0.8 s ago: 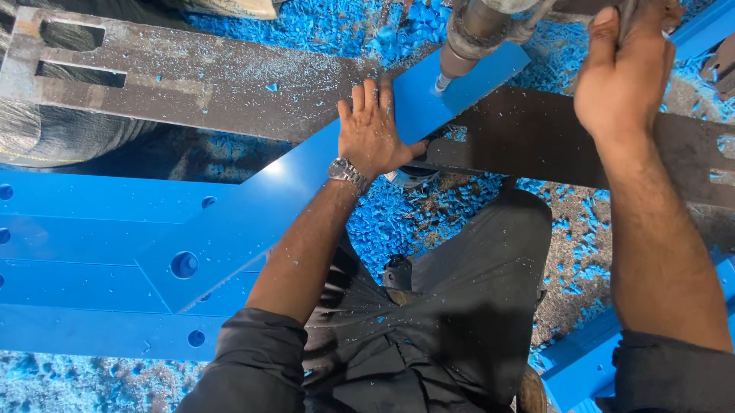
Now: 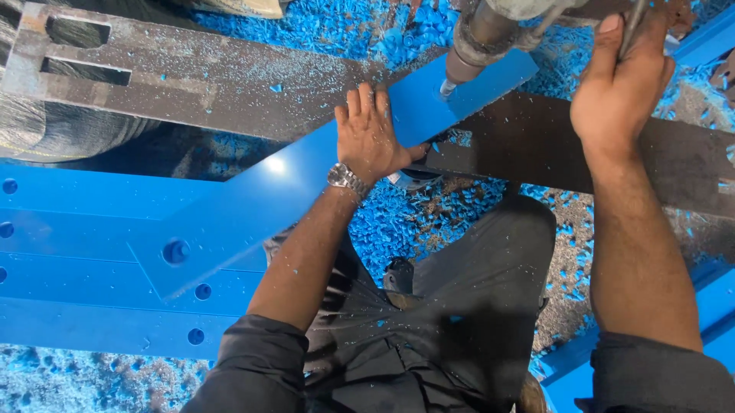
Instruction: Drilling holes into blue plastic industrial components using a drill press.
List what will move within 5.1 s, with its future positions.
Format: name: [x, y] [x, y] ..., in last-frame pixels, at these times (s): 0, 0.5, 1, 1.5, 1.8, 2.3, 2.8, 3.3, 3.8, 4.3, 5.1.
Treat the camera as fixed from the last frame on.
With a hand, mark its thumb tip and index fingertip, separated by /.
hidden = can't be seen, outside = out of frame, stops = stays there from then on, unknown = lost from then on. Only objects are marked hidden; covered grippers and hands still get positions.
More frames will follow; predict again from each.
long blue plastic bar with two holes: [335, 165] [339, 159] [336, 152] [332, 144] [330, 137] [324, 131] [327, 130] [329, 129] stops
metal drill press feed lever: [632, 29] [657, 26] [650, 17] [641, 32] [644, 28] [636, 30] [634, 36] [637, 35] [635, 34] [630, 37] [624, 31]
left hand: [425, 151]/[377, 85] [405, 167]/[369, 92] [400, 160]/[357, 90] [397, 159]/[355, 86] [394, 157]/[354, 81] [389, 154]/[354, 81] [391, 157]/[358, 78] [387, 158]/[355, 81] [389, 156]/[356, 75] [389, 156]/[358, 80] [386, 159]/[359, 80]
right hand: [616, 29]/outside [628, 36]/[643, 5] [614, 31]/[604, 65] [607, 42]/[595, 74] [611, 44]/[596, 76] [609, 35]/[593, 69] [610, 35]/[591, 67] [615, 29]/[592, 53] [610, 34]/[591, 59] [606, 30]/[588, 62] [603, 20]/[598, 48]

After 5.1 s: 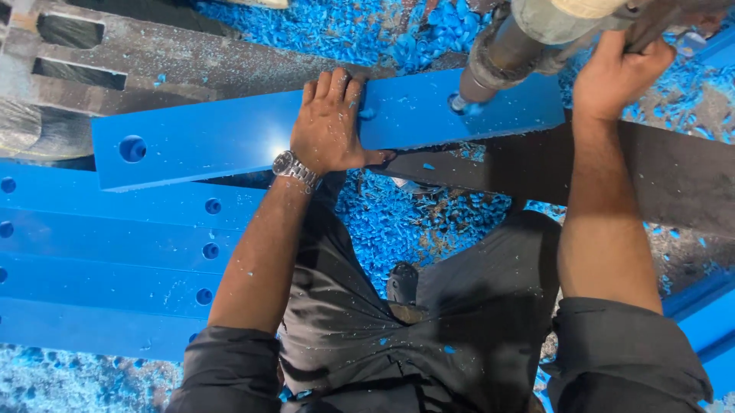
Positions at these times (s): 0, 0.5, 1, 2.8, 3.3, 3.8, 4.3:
long blue plastic bar with two holes: [328, 124] [327, 123] [324, 127] [324, 127] [326, 130] [328, 141] [334, 215]
metal drill press feed lever: [647, 28] [649, 24] [643, 25] [691, 61] [611, 66] stops
left hand: [386, 160]/[358, 76] [383, 161]/[356, 74] [381, 161]/[350, 77] [386, 156]/[351, 78] [384, 162]/[350, 82] [383, 174]/[353, 93] [387, 271]/[381, 186]
right hand: [622, 12]/[615, 41] [622, 4]/[612, 15] [625, 8]/[637, 3] outside unknown

